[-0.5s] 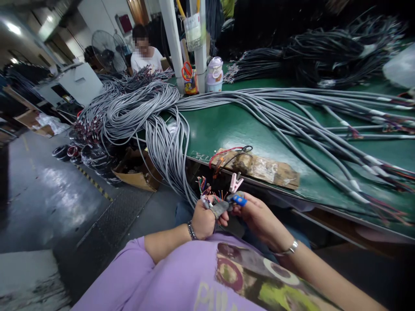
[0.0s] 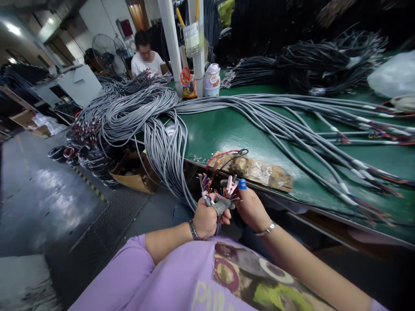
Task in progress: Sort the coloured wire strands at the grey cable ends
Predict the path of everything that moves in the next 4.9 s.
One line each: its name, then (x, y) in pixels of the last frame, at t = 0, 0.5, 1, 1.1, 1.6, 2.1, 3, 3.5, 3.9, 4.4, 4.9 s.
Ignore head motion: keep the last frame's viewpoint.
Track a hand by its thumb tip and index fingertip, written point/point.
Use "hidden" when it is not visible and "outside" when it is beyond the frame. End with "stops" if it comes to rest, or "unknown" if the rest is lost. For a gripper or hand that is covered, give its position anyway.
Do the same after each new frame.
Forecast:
left hand: (232, 197)/(227, 206) (234, 199)/(228, 207) (229, 203)/(225, 208) (231, 202)/(226, 208) (235, 201)/(230, 207) (228, 202)/(223, 209) (228, 197)/(225, 205) (233, 210)/(227, 216) (228, 206)/(223, 213) (229, 212)/(222, 218) (220, 202)/(216, 210)

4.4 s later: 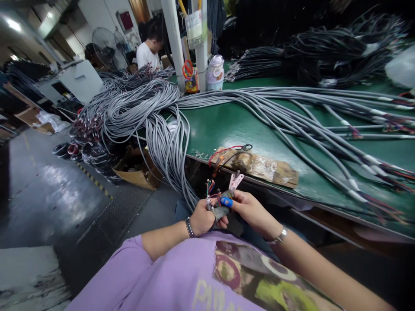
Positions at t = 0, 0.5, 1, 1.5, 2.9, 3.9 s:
bunch of grey cable ends with coloured wires: (211, 200) (204, 196) (207, 197) (205, 197) (212, 189) (210, 194)
left hand: (232, 208)/(224, 214) (222, 198)/(218, 206) (226, 203)/(219, 210) (224, 201)/(216, 208) (233, 196)/(233, 201) (233, 201)/(231, 207)
right hand: (222, 199)/(222, 204) (225, 198)/(227, 201) (230, 191)/(233, 195) (225, 197)/(229, 201) (240, 173)/(231, 182) (238, 177)/(232, 182)

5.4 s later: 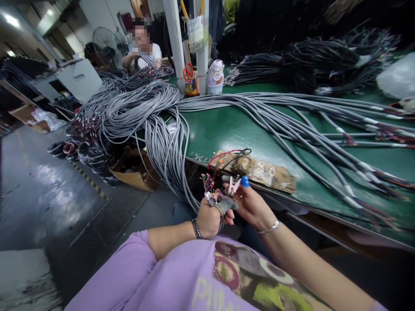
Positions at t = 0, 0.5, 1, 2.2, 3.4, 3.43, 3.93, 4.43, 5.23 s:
left hand: (234, 197)/(230, 206) (231, 202)/(229, 209) (231, 207)/(227, 214) (232, 199)/(230, 207) (224, 196)/(220, 204) (225, 196)/(221, 204) (229, 194)/(228, 203) (231, 196)/(227, 205) (227, 200)/(225, 207)

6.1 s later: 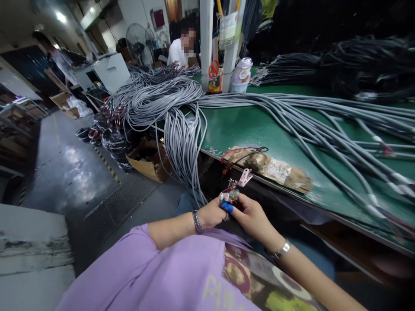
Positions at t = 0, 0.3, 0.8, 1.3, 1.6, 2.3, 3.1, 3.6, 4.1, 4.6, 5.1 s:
bunch of grey cable ends with coloured wires: (225, 197) (217, 194) (202, 187) (186, 183) (183, 182) (225, 202) (220, 194) (223, 194) (212, 189) (218, 195) (219, 196)
left hand: (239, 220)/(243, 205) (235, 213)/(235, 198) (216, 192)/(215, 197) (198, 191)/(197, 196) (194, 187)/(192, 193) (235, 220)/(229, 219) (237, 204)/(227, 212) (239, 204)/(230, 211) (228, 194)/(219, 202) (232, 204)/(224, 211) (234, 205)/(225, 212)
right hand: (222, 207)/(223, 201) (232, 201)/(233, 206) (236, 197)/(236, 198) (188, 187)/(196, 189) (195, 187)/(201, 192) (222, 204)/(226, 205) (229, 198)/(230, 203) (234, 196)/(238, 204) (245, 193)/(244, 200) (227, 197)/(229, 200) (227, 196)/(229, 201)

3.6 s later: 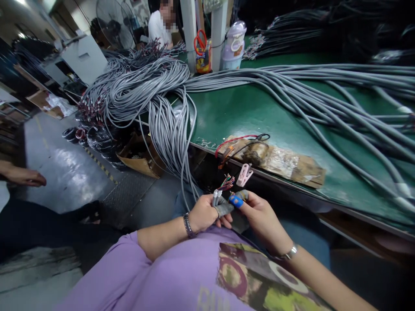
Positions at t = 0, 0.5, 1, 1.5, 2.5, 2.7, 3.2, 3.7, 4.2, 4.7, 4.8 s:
bunch of grey cable ends with coloured wires: (219, 194) (206, 190) (214, 196) (215, 198) (215, 198) (215, 185) (220, 178) (221, 178) (221, 184) stops
left hand: (238, 207)/(228, 213) (225, 195)/(216, 203) (230, 206)/(222, 214) (232, 207)/(223, 215) (236, 212)/(222, 218) (232, 201)/(224, 204) (238, 194)/(231, 196) (238, 194)/(233, 196) (242, 199)/(233, 203) (241, 194)/(230, 203) (241, 193)/(230, 203)
right hand: (231, 197)/(237, 204) (245, 193)/(243, 200) (223, 200)/(226, 201) (223, 199)/(227, 202) (245, 182)/(252, 190) (259, 173)/(242, 182) (254, 169)/(237, 183) (252, 164)/(236, 171) (261, 165)/(237, 173) (254, 165)/(239, 176) (253, 165)/(239, 175)

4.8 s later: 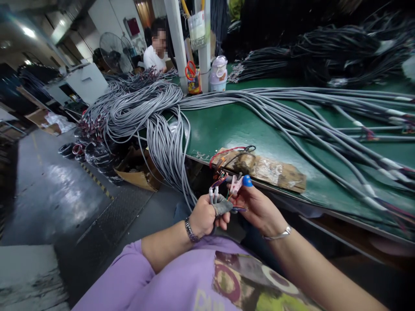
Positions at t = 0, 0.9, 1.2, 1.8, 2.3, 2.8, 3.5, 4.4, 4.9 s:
bunch of grey cable ends with coloured wires: (214, 194) (214, 201) (211, 200) (212, 193) (217, 194) (216, 203) (216, 202) (210, 200) (206, 199)
left hand: (235, 201)/(226, 211) (232, 206)/(226, 221) (230, 205)/(224, 218) (234, 200)/(228, 210) (237, 198)/(232, 210) (234, 208)/(229, 222) (235, 210)/(229, 221) (228, 205)/(224, 215) (223, 200)/(220, 213)
right hand: (243, 175)/(232, 184) (231, 208)/(227, 202) (228, 204)/(229, 206) (244, 180)/(234, 191) (244, 173)/(230, 183) (245, 198)/(239, 209) (245, 192)/(236, 203) (224, 202)/(227, 206) (240, 191)/(245, 197)

